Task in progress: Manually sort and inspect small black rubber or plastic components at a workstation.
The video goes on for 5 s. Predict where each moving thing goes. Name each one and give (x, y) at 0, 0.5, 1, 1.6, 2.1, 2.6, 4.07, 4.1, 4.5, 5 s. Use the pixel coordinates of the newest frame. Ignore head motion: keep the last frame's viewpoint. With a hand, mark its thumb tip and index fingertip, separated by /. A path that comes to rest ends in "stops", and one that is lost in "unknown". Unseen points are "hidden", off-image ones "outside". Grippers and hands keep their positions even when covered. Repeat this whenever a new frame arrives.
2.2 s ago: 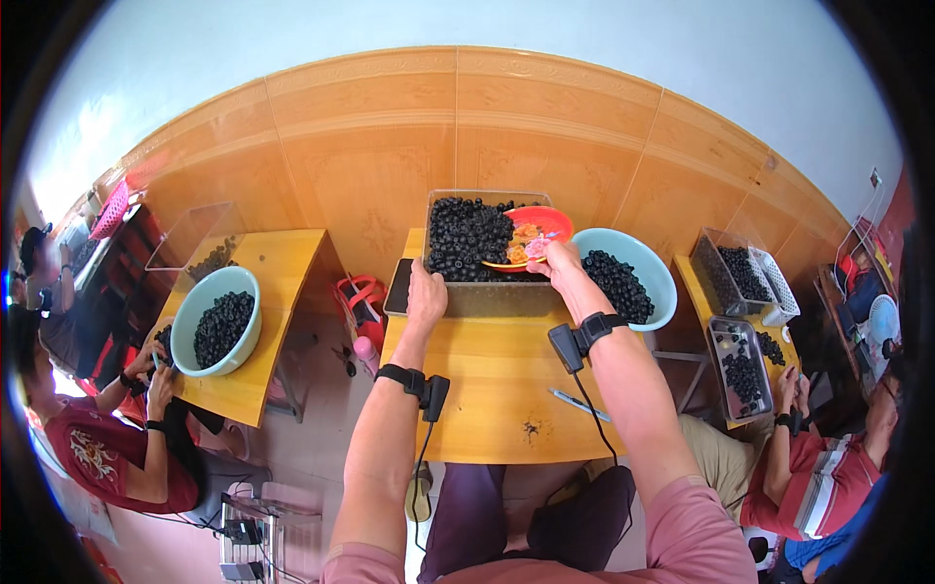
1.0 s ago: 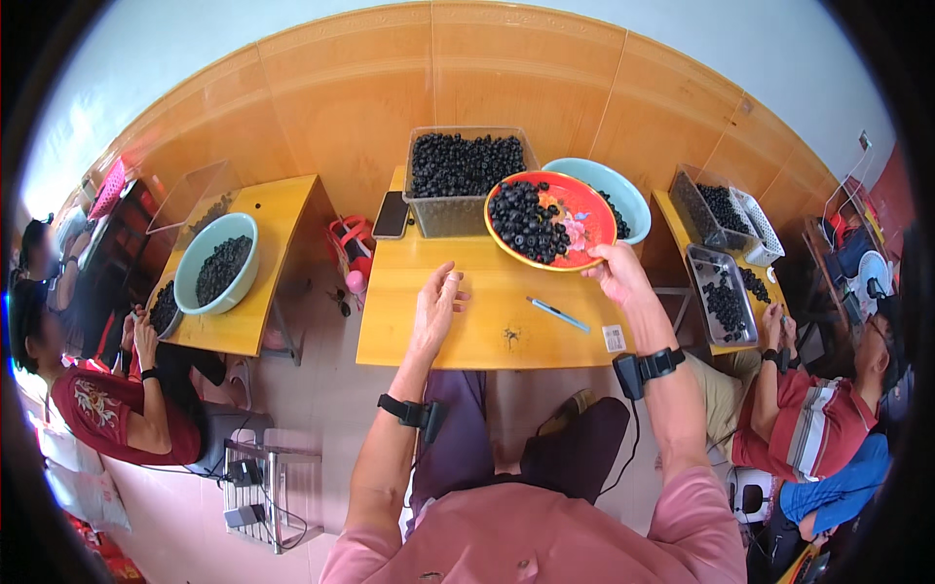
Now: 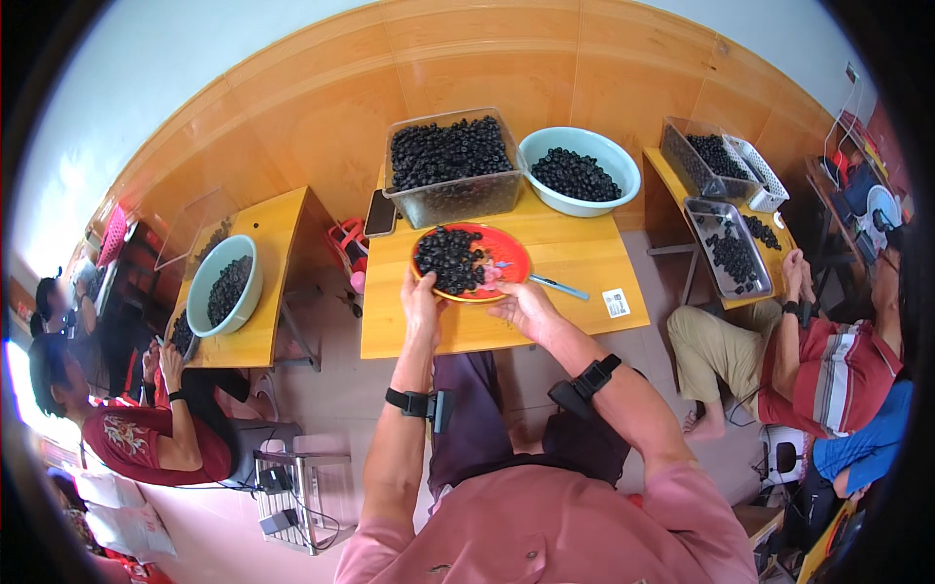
red floral plate: (470, 261) (435, 264) (447, 253) (453, 236) (457, 225) (470, 208) (371, 308) (370, 312) stops
light blue utility knife: (558, 286) (558, 286) (558, 286) (558, 286) (558, 286) (558, 286) (556, 282) (552, 282) (469, 318) (504, 273)
batch of small black parts: (450, 260) (444, 257) (461, 249) (479, 248) (479, 247) (483, 264) (492, 258) (492, 258) (492, 258) (494, 242)
left hand: (431, 272)/(428, 259) (393, 261)/(384, 244) (416, 250)/(398, 222) (433, 238)/(434, 209) (436, 249)/(443, 219) (455, 244)/(467, 225) (343, 341)/(339, 324) (344, 344)/(339, 328) (344, 350)/(336, 332) (346, 350)/(337, 335)
right hand: (499, 281)/(492, 280) (506, 248)/(513, 239) (480, 229)/(484, 223) (479, 231)/(487, 219) (481, 229)/(499, 218) (483, 230)/(498, 217) (564, 285)/(563, 281) (562, 285)/(561, 282) (486, 321)/(483, 316) (518, 277)/(516, 271)

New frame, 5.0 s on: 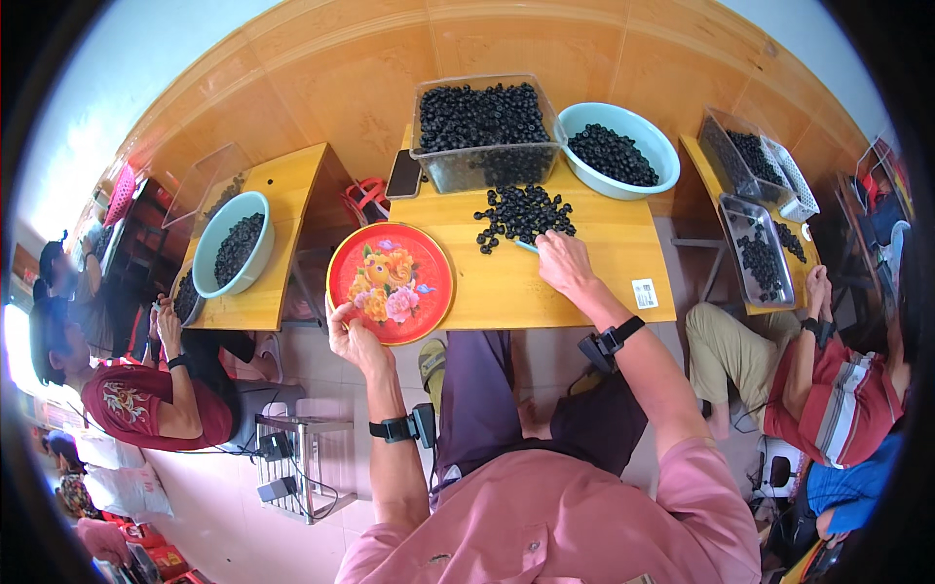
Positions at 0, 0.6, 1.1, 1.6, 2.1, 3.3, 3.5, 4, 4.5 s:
red floral plate: (390, 283) (401, 282) (426, 255) (438, 246) stops
light blue utility knife: (532, 248) (537, 248) (541, 248) (565, 248) (602, 241) stops
left hand: (358, 319)/(350, 302) (368, 318)/(358, 302) (387, 277)/(381, 253) (456, 294)/(443, 274) (537, 307)/(537, 289) (567, 279)/(567, 272) (547, 256)/(546, 249) (558, 251)/(557, 242) (538, 269)/(533, 259)
right hand: (545, 254)/(543, 248) (482, 237)/(485, 235) (556, 252)/(553, 248) (575, 259)/(575, 253) (602, 255)/(600, 248) stops

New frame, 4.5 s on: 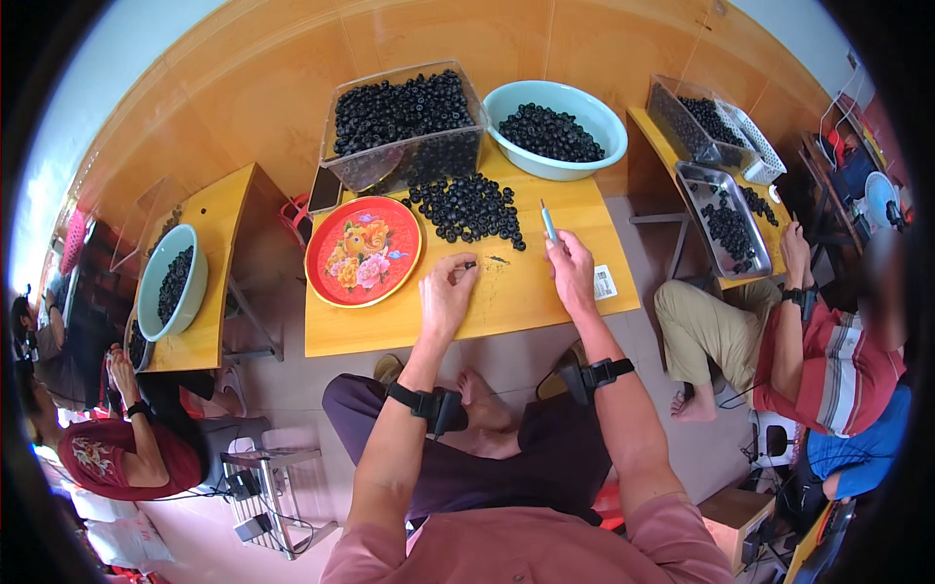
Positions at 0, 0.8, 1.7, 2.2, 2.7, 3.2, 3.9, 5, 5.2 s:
light blue utility knife: (549, 226) (513, 260) (490, 275) (497, 268) (501, 265) (538, 245) (544, 240) (537, 243) (527, 247)
small black rubber part: (470, 266) (473, 269) (475, 273) (473, 273) (471, 272) (463, 266) (383, 226) stops
small black rubber part: hidden hidden hidden hidden hidden (516, 247) (516, 246) (480, 258) (483, 265)
left hand: (475, 269)/(469, 260) (477, 275)/(469, 264) (478, 279)/(470, 258) (476, 279)/(465, 260) (475, 277)/(470, 267) (466, 272)/(460, 262) (510, 252)/(514, 239) (484, 261)/(486, 250) (485, 272)/(480, 257)
right hand: (548, 242)/(547, 235) (516, 267)/(516, 255) (504, 282)/(500, 273) (512, 279)/(507, 267) (516, 276)/(511, 265) (547, 255)/(546, 250) (549, 249)/(551, 248) (543, 251)/(546, 247) (534, 255)/(538, 251)

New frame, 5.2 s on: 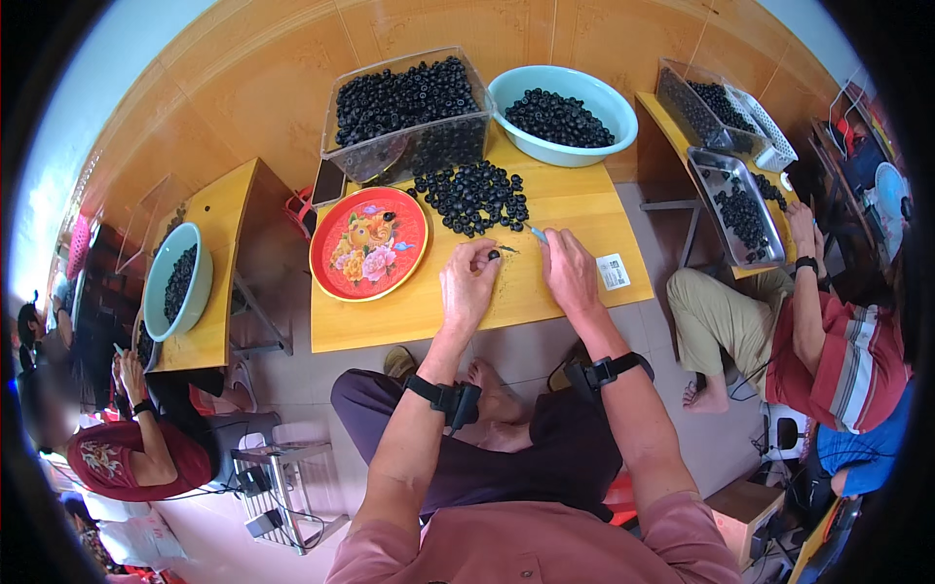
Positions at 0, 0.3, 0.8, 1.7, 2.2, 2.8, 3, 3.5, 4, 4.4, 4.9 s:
light blue utility knife: (539, 235) (519, 253) (511, 260) (526, 251) (524, 246) (522, 246) (522, 246) (514, 257) (512, 260) (512, 260) (516, 254)
small black rubber part: (494, 254) (496, 256) (493, 258) (407, 241) (359, 232) stops
small black rubber part: hidden hidden hidden hidden hidden (467, 241) (476, 250) (491, 256) stops
left hand: (496, 261)/(491, 246) (498, 262)/(489, 243) (499, 264)/(490, 245) (451, 252)/(449, 242) (471, 234)/(467, 223) (475, 247)/(467, 233) (484, 253)/(476, 242) (494, 261)/(484, 240) stops
right hand: (546, 243)/(550, 239) (529, 259)/(530, 252) (525, 266)/(523, 257) (537, 256)/(538, 255) (535, 253)/(536, 255) (535, 254)/(536, 255) (534, 253)/(536, 255) (525, 263)/(526, 257) stops

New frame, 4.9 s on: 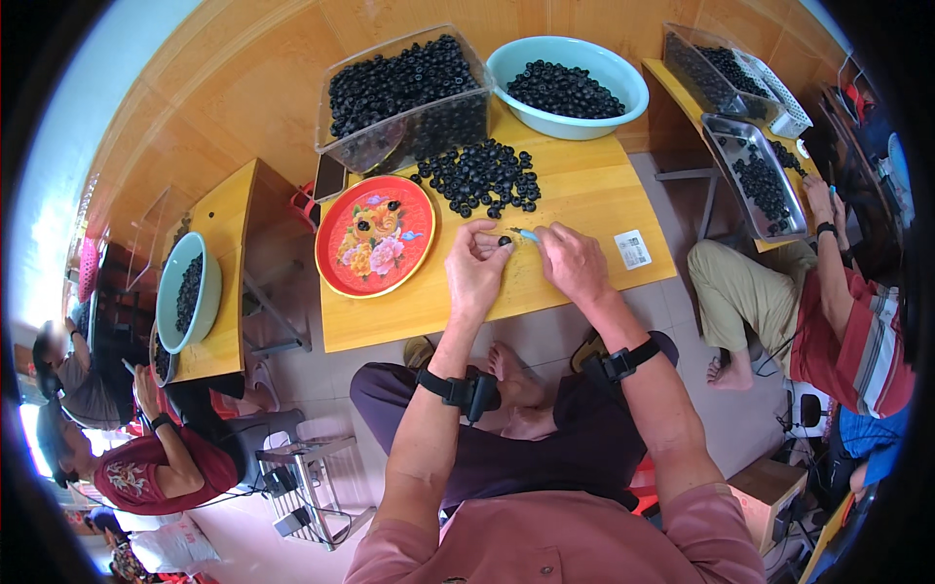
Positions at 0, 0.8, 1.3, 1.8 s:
small black rubber part: (504, 241) (424, 232) (504, 240) (504, 243)
left hand: (510, 245)/(496, 225) (436, 237)/(427, 227) (511, 247)/(502, 233) (506, 249)/(496, 231)

